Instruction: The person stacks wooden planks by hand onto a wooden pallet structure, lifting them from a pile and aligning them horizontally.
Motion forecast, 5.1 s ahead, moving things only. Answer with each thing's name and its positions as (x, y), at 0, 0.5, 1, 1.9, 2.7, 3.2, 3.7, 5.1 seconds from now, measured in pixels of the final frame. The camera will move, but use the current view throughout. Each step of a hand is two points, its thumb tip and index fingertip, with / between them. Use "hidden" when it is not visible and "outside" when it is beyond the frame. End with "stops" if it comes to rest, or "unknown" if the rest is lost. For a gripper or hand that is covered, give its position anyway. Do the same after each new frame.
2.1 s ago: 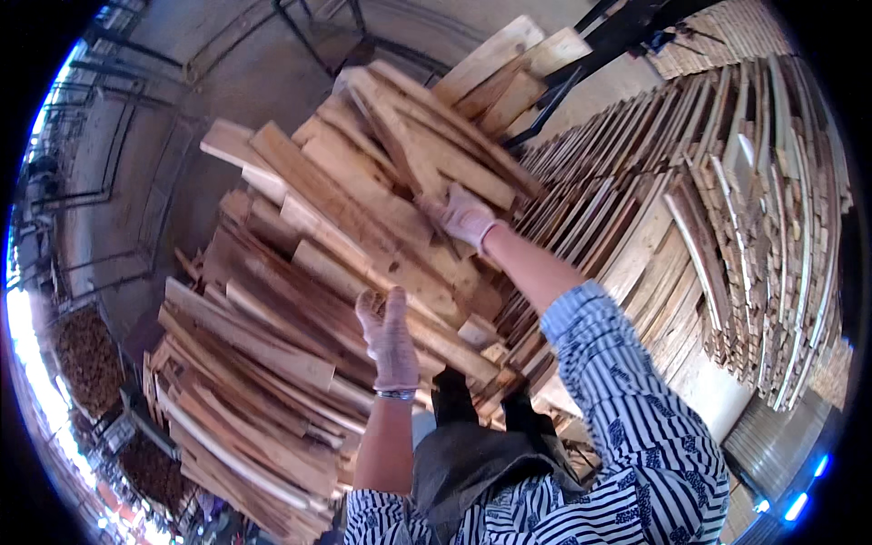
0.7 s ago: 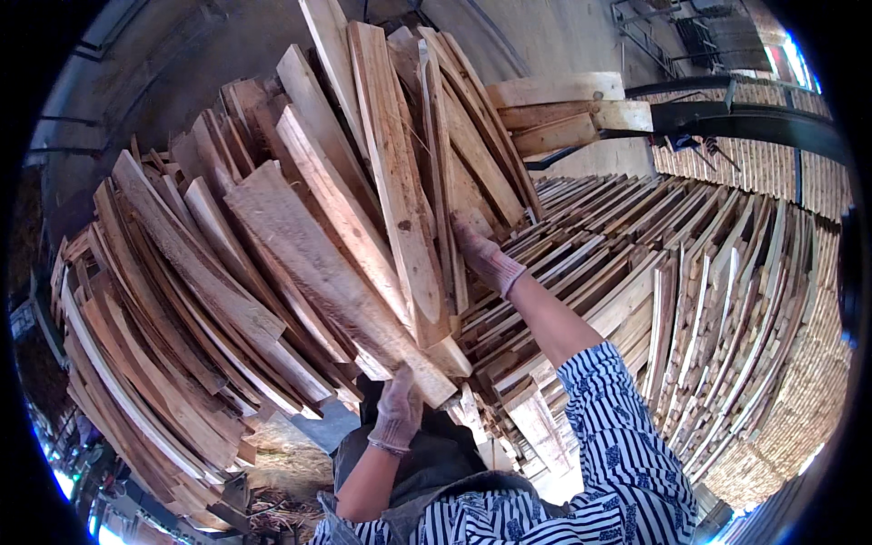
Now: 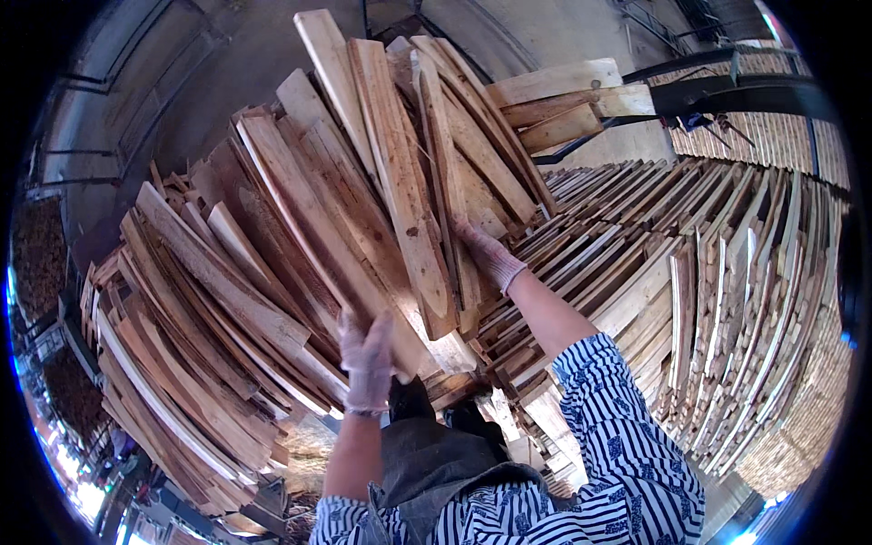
bundle of pale wooden planks: (409, 191) (403, 184) (356, 188) (584, 337) (725, 365) (730, 375) (645, 410) (610, 368)
wide rough wooden plank: (327, 245) (315, 214) hidden hidden hidden hidden hidden hidden
left hand: (387, 317)/(359, 299) (361, 239)/(312, 228) (305, 260)/(304, 234) (408, 469)/(393, 368) (662, 431)/(683, 362) (660, 423)/(687, 383) (631, 419)/(616, 379) (621, 368)/(642, 331)
right hand: (451, 218)/(443, 210) (434, 245)/(424, 228) (366, 234)/(374, 216) (589, 521)/(618, 376) (669, 437)/(677, 402) (663, 460)/(699, 408) (650, 459)/(648, 409) (623, 449)/(633, 438)

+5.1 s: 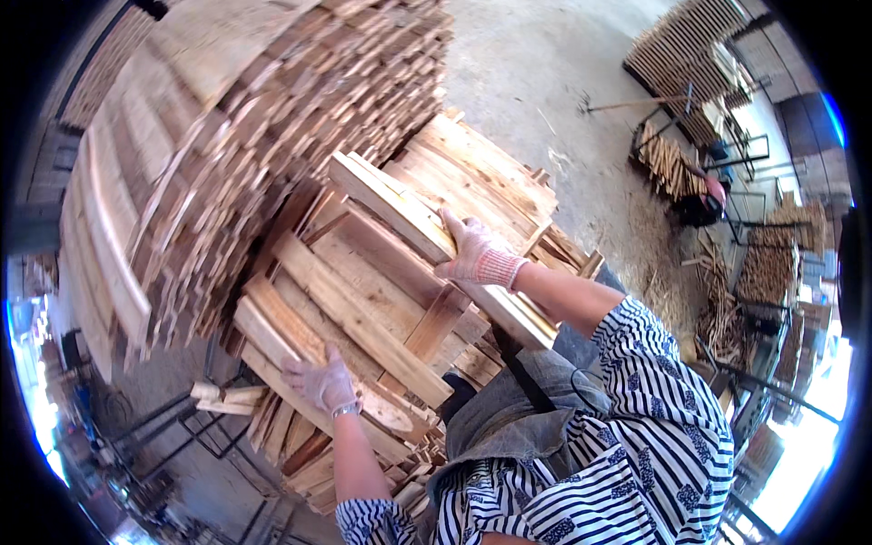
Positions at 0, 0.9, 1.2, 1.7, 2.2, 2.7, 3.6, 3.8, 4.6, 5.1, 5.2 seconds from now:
bundle of pale wooden planks: (327, 375) (317, 389) (315, 376) (314, 385) (308, 368) (311, 368) (314, 389) (310, 374) stops
small bunch of bark-edged planks: (443, 248) (472, 222) (475, 218) (494, 154) (493, 144) (495, 141) (505, 146) stops
narrow reddish wooden plank: hidden hidden hidden (476, 209) (476, 209) (476, 209) (469, 196) (480, 198) (529, 250) stops
left hand: (330, 344)/(282, 365) (315, 362)/(272, 381) (319, 356)/(278, 375) (315, 369)/(270, 378) (319, 362)/(275, 377) (320, 360)/(274, 380) (312, 369)/(271, 388) (313, 360)/(269, 378) (307, 360)/(268, 371) (306, 362)/(264, 377) (309, 361)/(267, 379)
right hand: (442, 269)/(446, 209) (481, 223)/(480, 195) (480, 224)/(475, 191) (506, 166)/(502, 140) (505, 163)/(503, 138) (509, 155)/(506, 133) (474, 230)/(481, 197) (483, 225)/(491, 197) (523, 249)/(526, 252) (514, 247)/(523, 249) (516, 248)/(524, 250)

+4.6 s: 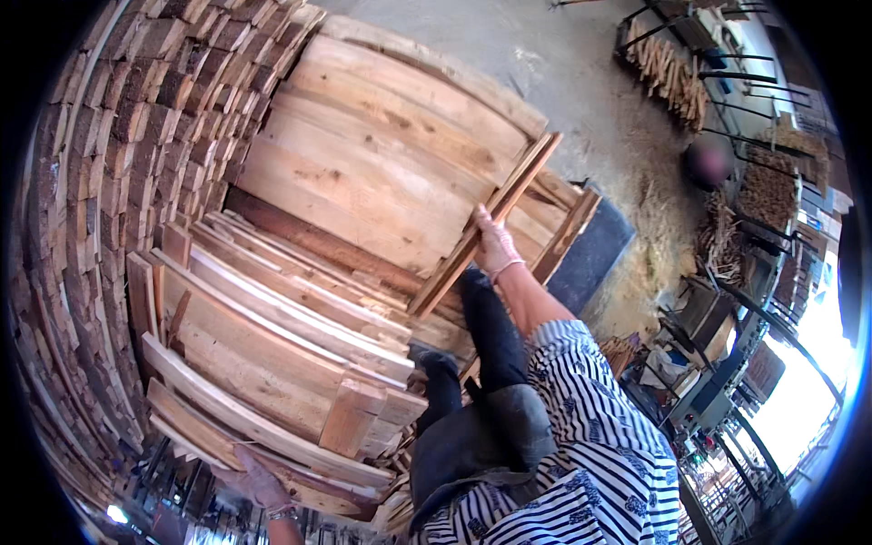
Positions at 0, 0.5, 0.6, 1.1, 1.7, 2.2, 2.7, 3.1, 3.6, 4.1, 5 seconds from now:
bundle of pale wooden planks: (252, 456) (250, 451) (250, 452) (259, 456) (257, 463) (252, 454) (249, 454) (252, 454) (246, 445) (244, 441) (251, 452)
narrow reddish wooden plank: (486, 222) (484, 224) (481, 230) (675, 77) (595, 69) (537, 86) (319, 160) (287, 132) (273, 151) stops
long pale wooden plank: hidden hidden hidden hidden hidden hidden hidden hidden (60, 414) (38, 379) (279, 378)
left hand: (239, 446)/(214, 458) (238, 447)/(213, 465) (240, 447)/(216, 465) (248, 445)/(223, 466) (246, 451)/(222, 470) (251, 453)/(225, 471) (249, 450)/(221, 469) (256, 454)/(226, 473) (259, 429)/(231, 453) (243, 418)/(219, 439) (244, 432)/(222, 453)
right hand: (480, 214)/(486, 212) (466, 215)/(481, 209) (468, 219)/(482, 213) (647, 62)/(661, 41) (576, 68)/(568, 39) (534, 105)/(516, 56) (352, 146)/(323, 152) (309, 113)/(280, 125) (344, 256)/(318, 221) unknown

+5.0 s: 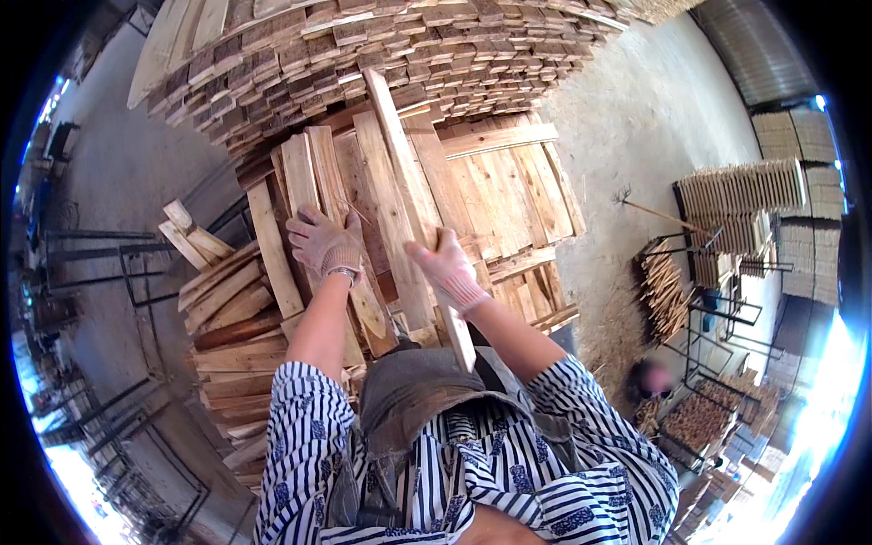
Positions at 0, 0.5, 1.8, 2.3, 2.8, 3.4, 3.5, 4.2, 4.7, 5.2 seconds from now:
bundle of pale wooden planks: (327, 232) (337, 239) (310, 245) (306, 246) (301, 248) (323, 243) (331, 236) (320, 247) (327, 240) (308, 253)
long pale wooden plank: (416, 211) (423, 215) (513, 237) (520, 228) (523, 222) (538, 217) stops
bunch of knotty tapered planks: hidden hidden hidden hidden hidden (340, 241) (351, 235) (368, 219) (385, 212) (512, 200)
left hand: (349, 214)/(299, 209) (346, 213)/(294, 208) (317, 221)/(266, 215) (313, 222)/(266, 214) (312, 231)/(268, 224) (327, 222)/(279, 219) (322, 223)/(283, 222) (322, 224)/(309, 220) (328, 215)/(310, 213) (320, 235)/(276, 224)
right hand: (407, 244)/(442, 224) (435, 242)/(446, 214) (529, 244)/(526, 224) (526, 228)/(518, 214) (514, 220)/(510, 214) (380, 216)/(396, 190) (333, 236)/(363, 212) (356, 231)/(385, 203) (381, 212)/(407, 184) (512, 193)/(528, 179)

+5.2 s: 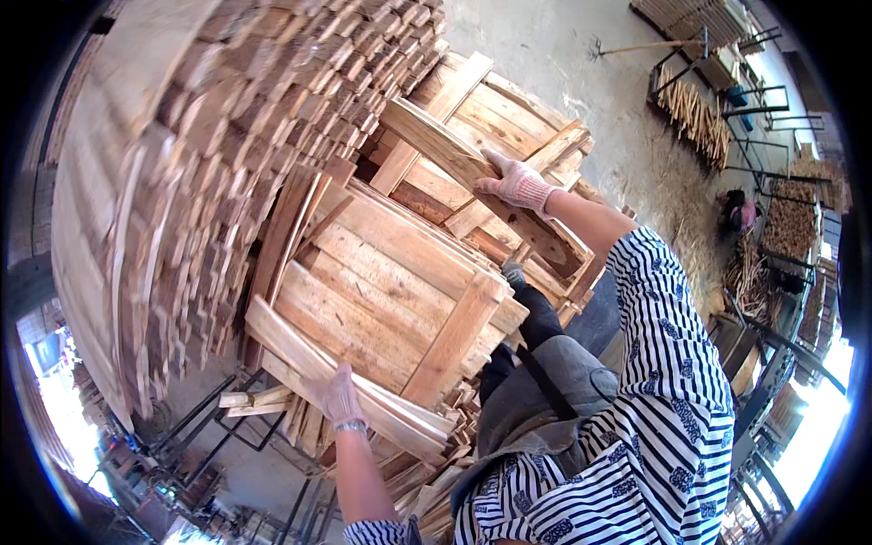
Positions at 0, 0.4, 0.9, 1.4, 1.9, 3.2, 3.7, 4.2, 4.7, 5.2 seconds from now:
bundle of pale wooden planks: (347, 381) (342, 393) (341, 391) (413, 260) (438, 185) hidden hidden hidden hidden hidden
bunch of knotty tapered planks: (484, 188) (428, 215) (424, 209) (423, 206) (423, 206) hidden hidden hidden hidden hidden
large bundle of brown planks: hidden hidden hidden hidden hidden (406, 479) (406, 479) (406, 479) (425, 479) (423, 472)
left hand: (343, 365)/(306, 377) (340, 376)/(307, 386) (341, 377)/(308, 383) (408, 290)/(382, 268) (365, 331)/(325, 330) (373, 306)/(336, 301) (413, 489)/(424, 501) (436, 470)/(449, 491) (488, 469)/(495, 460) (492, 463)/(501, 445)
right hand: (477, 184)/(483, 148) (431, 222)/(434, 198) (416, 204)/(416, 179) (444, 309)/(413, 245) (449, 202)/(452, 163) (562, 269)/(557, 262) (437, 427)/(457, 408) (410, 426)/(411, 401) (415, 418)/(424, 416) (416, 421)/(427, 423)

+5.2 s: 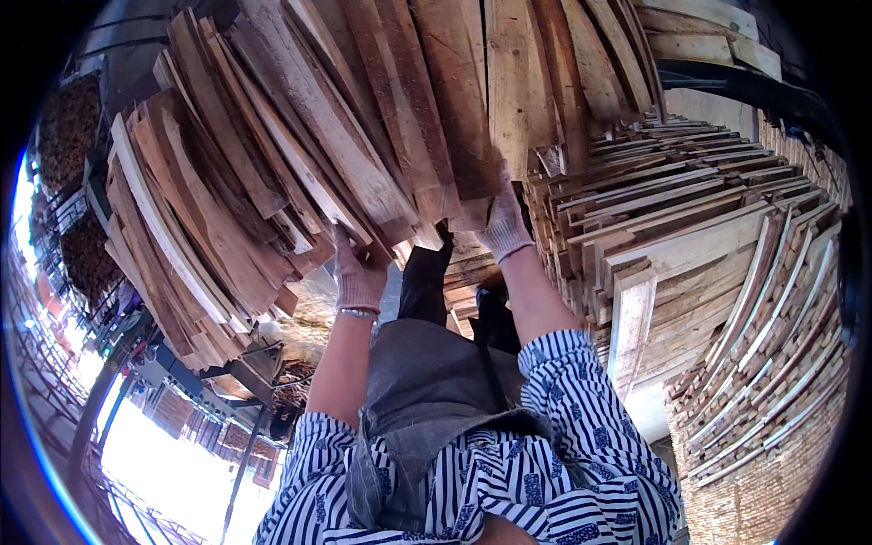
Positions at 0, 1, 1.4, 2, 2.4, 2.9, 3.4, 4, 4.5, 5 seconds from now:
large bundle of brown planks: (395, 116) (391, 148) (388, 170) (400, 161) (394, 149) (392, 156) (401, 172) (425, 230) (398, 227) (391, 201)
left hand: (336, 231)/(352, 237) (344, 236)/(360, 221) (392, 282)/(384, 257) (325, 258)/(347, 245) (331, 237)/(345, 223) (356, 240)/(374, 224) (360, 281)/(372, 261) (323, 347)/(330, 344) (322, 298)/(322, 285) (271, 250)/(291, 232)
right hand: (501, 165)/(469, 160) (489, 167)/(477, 156) (496, 239)/(480, 221) (473, 203)/(468, 190) (499, 160)/(481, 160) (502, 180)/(481, 179) (487, 239)/(480, 226) (529, 284)/(507, 286) (527, 249)/(503, 250) (524, 218)/(498, 217)

